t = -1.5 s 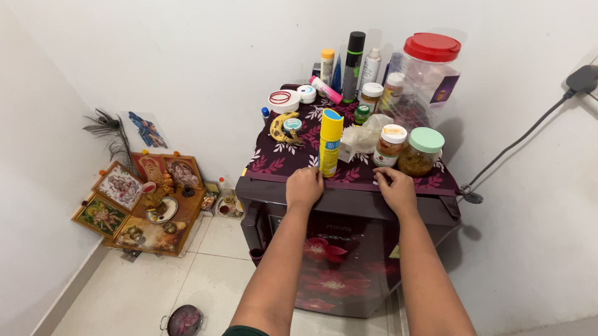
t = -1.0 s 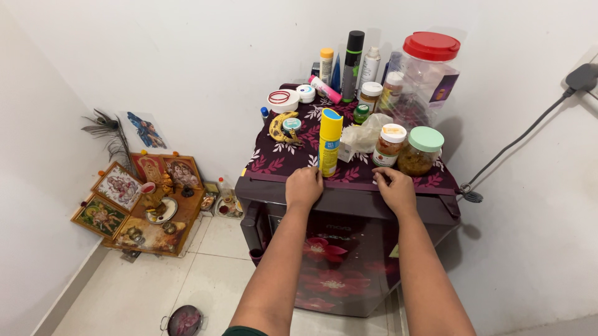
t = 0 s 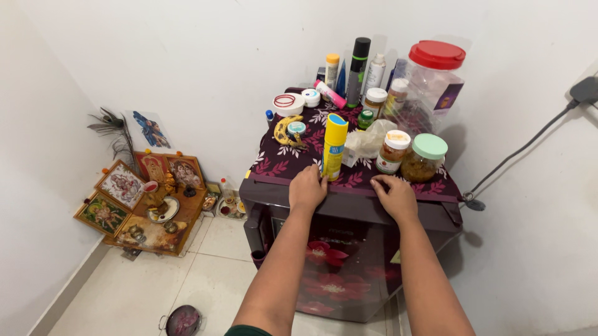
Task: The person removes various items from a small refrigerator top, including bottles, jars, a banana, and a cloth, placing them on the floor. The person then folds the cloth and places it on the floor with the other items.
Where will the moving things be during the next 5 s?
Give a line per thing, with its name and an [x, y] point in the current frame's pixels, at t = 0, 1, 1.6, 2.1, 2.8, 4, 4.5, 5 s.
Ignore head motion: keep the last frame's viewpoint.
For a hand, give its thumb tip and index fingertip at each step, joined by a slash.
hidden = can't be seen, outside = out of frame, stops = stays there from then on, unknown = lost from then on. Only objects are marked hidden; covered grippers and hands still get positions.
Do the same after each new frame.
yellow spray can with blue top: [334, 147] [327, 145] [312, 145] [309, 149] [298, 184] outside outside outside
crumpled translucent plastic bag: [368, 140] [365, 134] [347, 128] [355, 139] [348, 197] [195, 321] outside outside
white printed card packet: [349, 157] [344, 155] [329, 157] [329, 157] [330, 171] [187, 286] [155, 326] outside
left hand: [326, 178]/[317, 178] [335, 156]/[329, 142] [321, 155]/[318, 142] [322, 159]/[316, 144] [320, 191]/[311, 178] outside outside outside
right hand: [372, 182]/[375, 179] [346, 160]/[347, 153] [350, 137]/[356, 117] [354, 153]/[364, 150] [354, 185]/[350, 165] [194, 285]/[194, 281] [165, 320]/[169, 316] [147, 332]/[151, 335]

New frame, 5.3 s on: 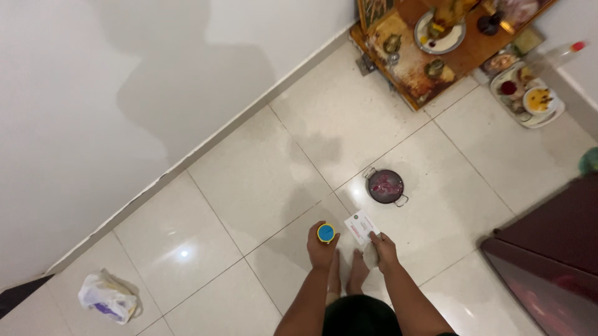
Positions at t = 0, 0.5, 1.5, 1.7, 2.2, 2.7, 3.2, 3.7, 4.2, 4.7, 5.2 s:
yellow spray can with blue top: [326, 233] [314, 198] [310, 188] stops
crumpled translucent plastic bag: [371, 256] [344, 205] [337, 182] stops
white printed card packet: [362, 227] [336, 177] [338, 151] stops
left hand: [338, 235]/[324, 223] [321, 200]/[311, 192] [330, 212]/[310, 190] [359, 237]/[339, 206] outside unknown
right hand: [370, 230]/[366, 231] [341, 192]/[345, 189] [345, 227]/[362, 209] [372, 233]/[398, 216] outside unknown

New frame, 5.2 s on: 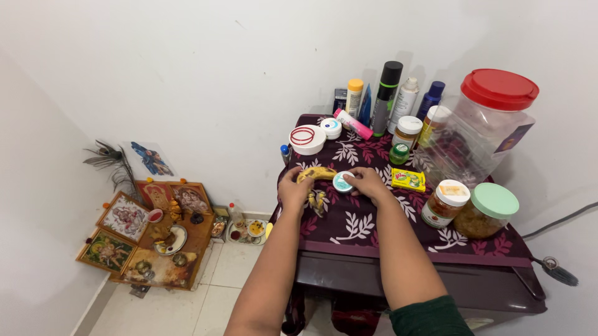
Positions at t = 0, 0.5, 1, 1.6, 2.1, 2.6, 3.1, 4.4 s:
spotted ripe banana: [312, 175] [298, 190] [183, 268] outside outside outside outside outside
small round cream tub with teal lid: [344, 181] [326, 185] [225, 245] outside outside outside outside outside
left hand: [311, 179]/[302, 170] [300, 184]/[301, 183] [182, 271]/[183, 259] outside outside outside outside outside
right hand: [345, 177]/[346, 176] [327, 180]/[328, 176] [227, 238]/[228, 228] outside outside outside outside outside

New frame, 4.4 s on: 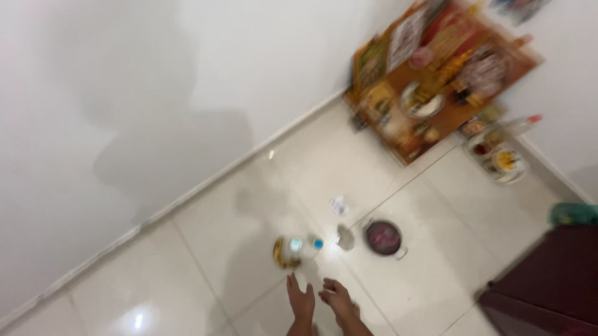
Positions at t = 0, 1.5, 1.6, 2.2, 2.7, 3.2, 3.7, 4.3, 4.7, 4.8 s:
right hand: [321, 288]/[323, 276] outside outside outside outside outside outside outside outside outside

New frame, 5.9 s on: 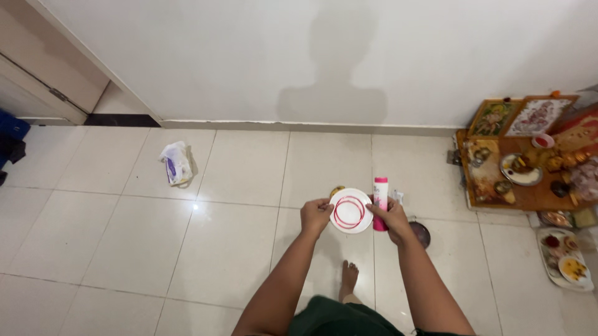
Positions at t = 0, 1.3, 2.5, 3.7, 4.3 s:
round white container with red rings on top: [350, 211] [306, 195] [313, 196] stops
pink and white talcum bottle: [380, 203] [337, 199] [335, 187] stops
left hand: [333, 205]/[329, 199] [298, 203]/[296, 202] [307, 208]/[298, 204] outside/[506, 311] outside
right hand: [368, 205]/[369, 199] [333, 194]/[337, 191] [321, 198]/[327, 187] outside outside

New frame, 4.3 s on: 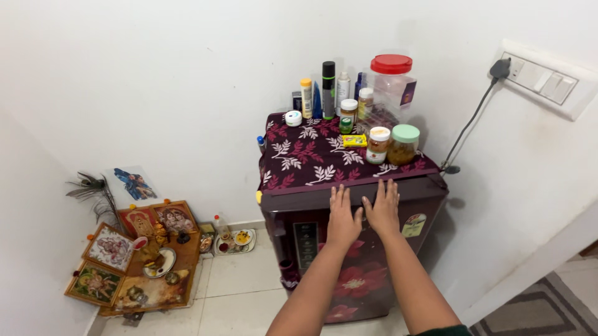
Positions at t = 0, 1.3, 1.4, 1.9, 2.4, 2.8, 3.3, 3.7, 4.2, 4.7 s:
pickle jar with white lid: [377, 145] [374, 143] [373, 142] [353, 168] [269, 267] outside outside outside outside outside
pickle jar with mint green lid: [403, 145] [399, 137] [399, 139] [389, 152] [302, 233] outside outside outside outside outside
left hand: [359, 210]/[346, 190] [384, 160]/[368, 145] [384, 157]/[366, 144] [364, 178]/[342, 168] [292, 264]/[260, 270] outside outside outside outside outside
right hand: [364, 198]/[383, 178] [385, 156]/[411, 130] [384, 157]/[410, 131] [375, 172]/[397, 143] [302, 255]/[309, 211] outside outside outside outside outside

